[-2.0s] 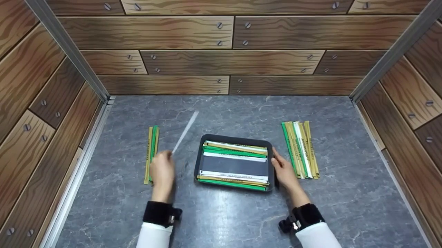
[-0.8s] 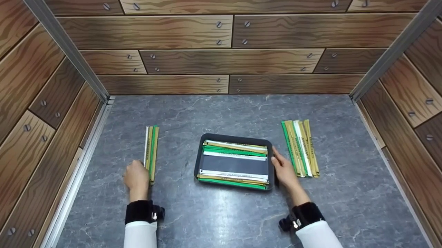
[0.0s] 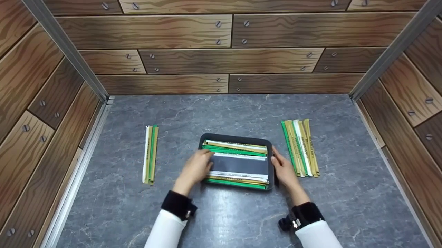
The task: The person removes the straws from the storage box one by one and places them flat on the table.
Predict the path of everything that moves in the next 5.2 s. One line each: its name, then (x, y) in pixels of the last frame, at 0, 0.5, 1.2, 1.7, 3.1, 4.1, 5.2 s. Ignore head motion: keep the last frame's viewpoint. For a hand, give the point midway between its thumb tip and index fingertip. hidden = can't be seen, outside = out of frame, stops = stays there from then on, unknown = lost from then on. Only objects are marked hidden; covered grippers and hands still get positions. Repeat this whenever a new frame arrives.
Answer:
gold wrapped straw: (236, 147) (236, 147) (239, 154) (236, 154) (172, 142) (159, 154) (158, 155)
left hand: (220, 159) (228, 152) (227, 158) (223, 161) (181, 157) (163, 164) (225, 160)

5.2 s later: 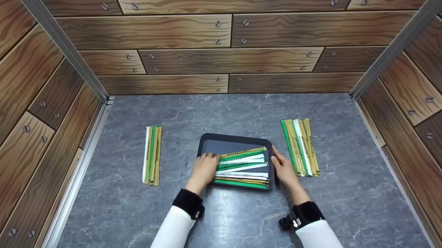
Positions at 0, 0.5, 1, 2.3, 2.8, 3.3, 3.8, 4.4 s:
gold wrapped straw: (235, 153) (236, 154) (236, 155) (201, 135) (170, 138) (148, 150) (144, 153) (144, 154)
left hand: (225, 160) (223, 163) (222, 164) (193, 156) (168, 159) (155, 165) (158, 166) (214, 165)

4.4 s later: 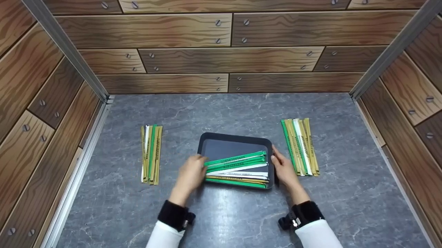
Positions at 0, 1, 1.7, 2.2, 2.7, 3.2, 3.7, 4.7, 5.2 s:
green wrapped straw: (233, 157) (233, 158) (236, 158) (228, 145) (195, 134) (160, 143) (148, 151) stops
left hand: (213, 165) (218, 168) (221, 168) (215, 161) (193, 157) (166, 161) (158, 162) (218, 166) (220, 167)

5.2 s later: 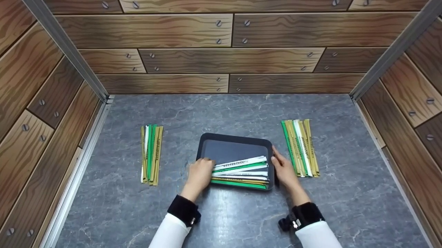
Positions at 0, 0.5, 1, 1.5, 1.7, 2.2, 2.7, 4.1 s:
white wrapped straw: (233, 163) (233, 160) (226, 143) (200, 137) (188, 139) (163, 148) (158, 151) (160, 153)
left hand: (220, 168) (219, 168) (217, 162) (193, 159) (184, 162) (167, 169) (163, 169) (221, 171)

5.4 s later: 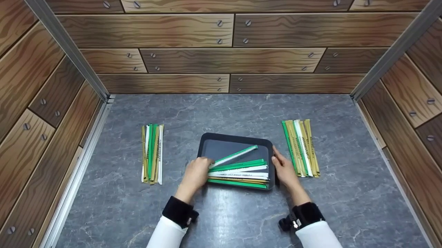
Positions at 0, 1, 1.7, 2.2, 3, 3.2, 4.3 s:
white wrapped straw: (229, 158) (169, 139) (155, 151) stops
left hand: (218, 167) (173, 161) (161, 165) (196, 164) (224, 164) stops

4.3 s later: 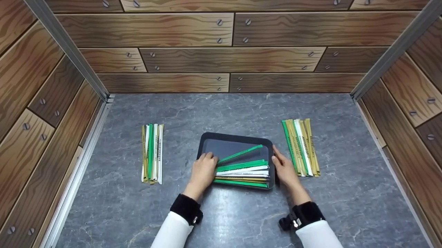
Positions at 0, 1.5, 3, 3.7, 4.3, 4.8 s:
green wrapped straw: (235, 156) (150, 149) (152, 152) stops
green wrapped straw: hidden (233, 165) (233, 165) (236, 163) (235, 151) (198, 134)
left hand: (222, 164) (160, 164) (218, 163) (221, 171) (217, 166) (197, 156)

